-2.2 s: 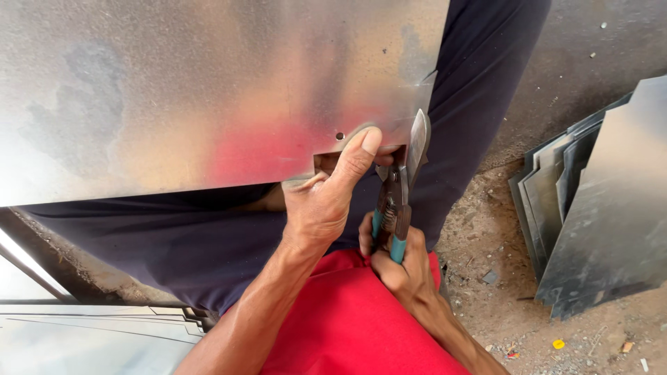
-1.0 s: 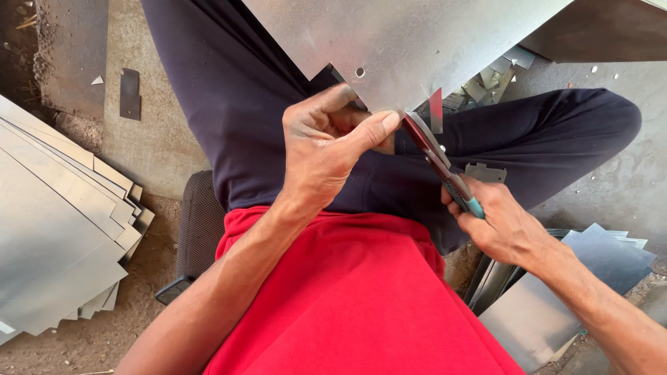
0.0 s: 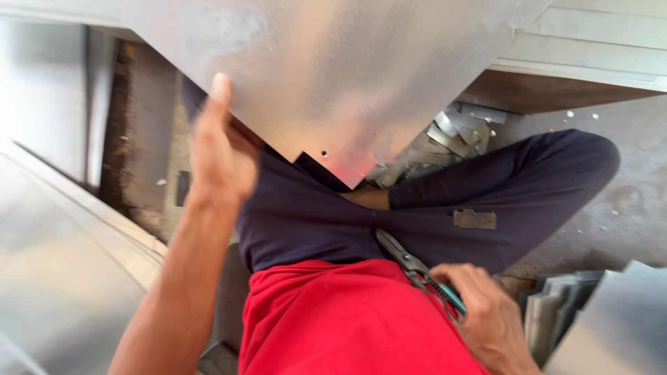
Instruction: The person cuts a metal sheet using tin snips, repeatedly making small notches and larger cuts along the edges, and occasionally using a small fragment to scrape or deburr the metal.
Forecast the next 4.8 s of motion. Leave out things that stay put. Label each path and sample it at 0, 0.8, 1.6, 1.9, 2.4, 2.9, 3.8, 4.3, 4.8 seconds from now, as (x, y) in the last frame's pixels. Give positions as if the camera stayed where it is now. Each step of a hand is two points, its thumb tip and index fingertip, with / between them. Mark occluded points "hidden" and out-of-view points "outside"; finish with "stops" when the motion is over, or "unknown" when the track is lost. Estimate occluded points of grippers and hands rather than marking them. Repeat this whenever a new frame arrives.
large metal sheet: (333, 68) outside outside outside outside (427, 4) (419, 32) (409, 44) (448, 75)
tin snips with teal handles: (419, 273) (386, 270) (386, 270) (386, 270) (386, 270) (386, 270) (386, 270) (386, 270) (437, 260)
small dark notched metal piece: (474, 220) (474, 220) hidden hidden hidden (576, 158) (565, 160) (510, 189) (513, 182)
left hand: (232, 84)/(247, 81) outside (331, 70)/(333, 107) (245, 59)/(256, 105) (472, 172)/(544, 91) (458, 114)/(542, 93) (464, 113)/(536, 96) (463, 124)/(546, 93) (484, 126)/(479, 136)
right hand: (440, 294)/(439, 270) (361, 117)/(343, 142) (591, 252)/(574, 262) (636, 131)/(626, 135) (462, 226)/(470, 210) (591, 152)/(605, 147) (576, 149)/(583, 147) (533, 177)/(540, 167) (466, 287)/(463, 272)

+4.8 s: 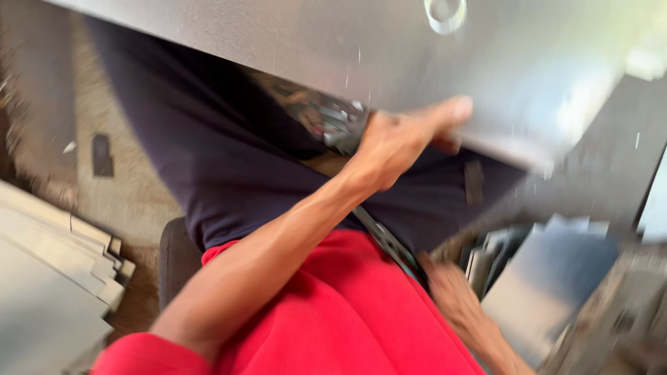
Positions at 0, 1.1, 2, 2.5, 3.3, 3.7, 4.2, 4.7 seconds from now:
large metal sheet: (417, 52) (217, 94) (351, 62) (348, 72) (324, 83) (308, 56) outside outside
tin snips with teal handles: (396, 248) (397, 171) (413, 204) (427, 201) (424, 195) (463, 183) (428, 222) (464, 179)
left hand: (453, 117)/(446, 126) (239, 188)/(254, 171) (421, 122)/(430, 112) (417, 141)/(419, 138) (402, 152)/(408, 159) (463, 195)/(465, 176) (544, 119)/(561, 109) (398, 113)/(404, 99)
right hand: (422, 279)/(421, 262) (423, 221)/(414, 210) (400, 248)/(386, 204) (400, 236)/(390, 210) (400, 206)/(405, 205) (464, 235)/(461, 225) (436, 272)/(432, 266) (467, 232)/(458, 228)

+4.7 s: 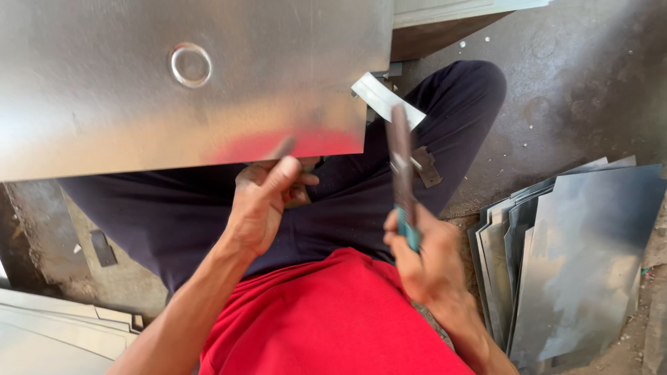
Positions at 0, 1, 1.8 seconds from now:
large metal sheet: (193, 78) (226, 83) (180, 157)
tin snips with teal handles: (403, 182) (366, 173) (350, 180)
left hand: (289, 163)/(299, 145) (367, 120)/(365, 110) (224, 213)/(205, 190)
right hand: (401, 238)/(396, 235) (335, 226)/(324, 219) (399, 222)/(366, 194)

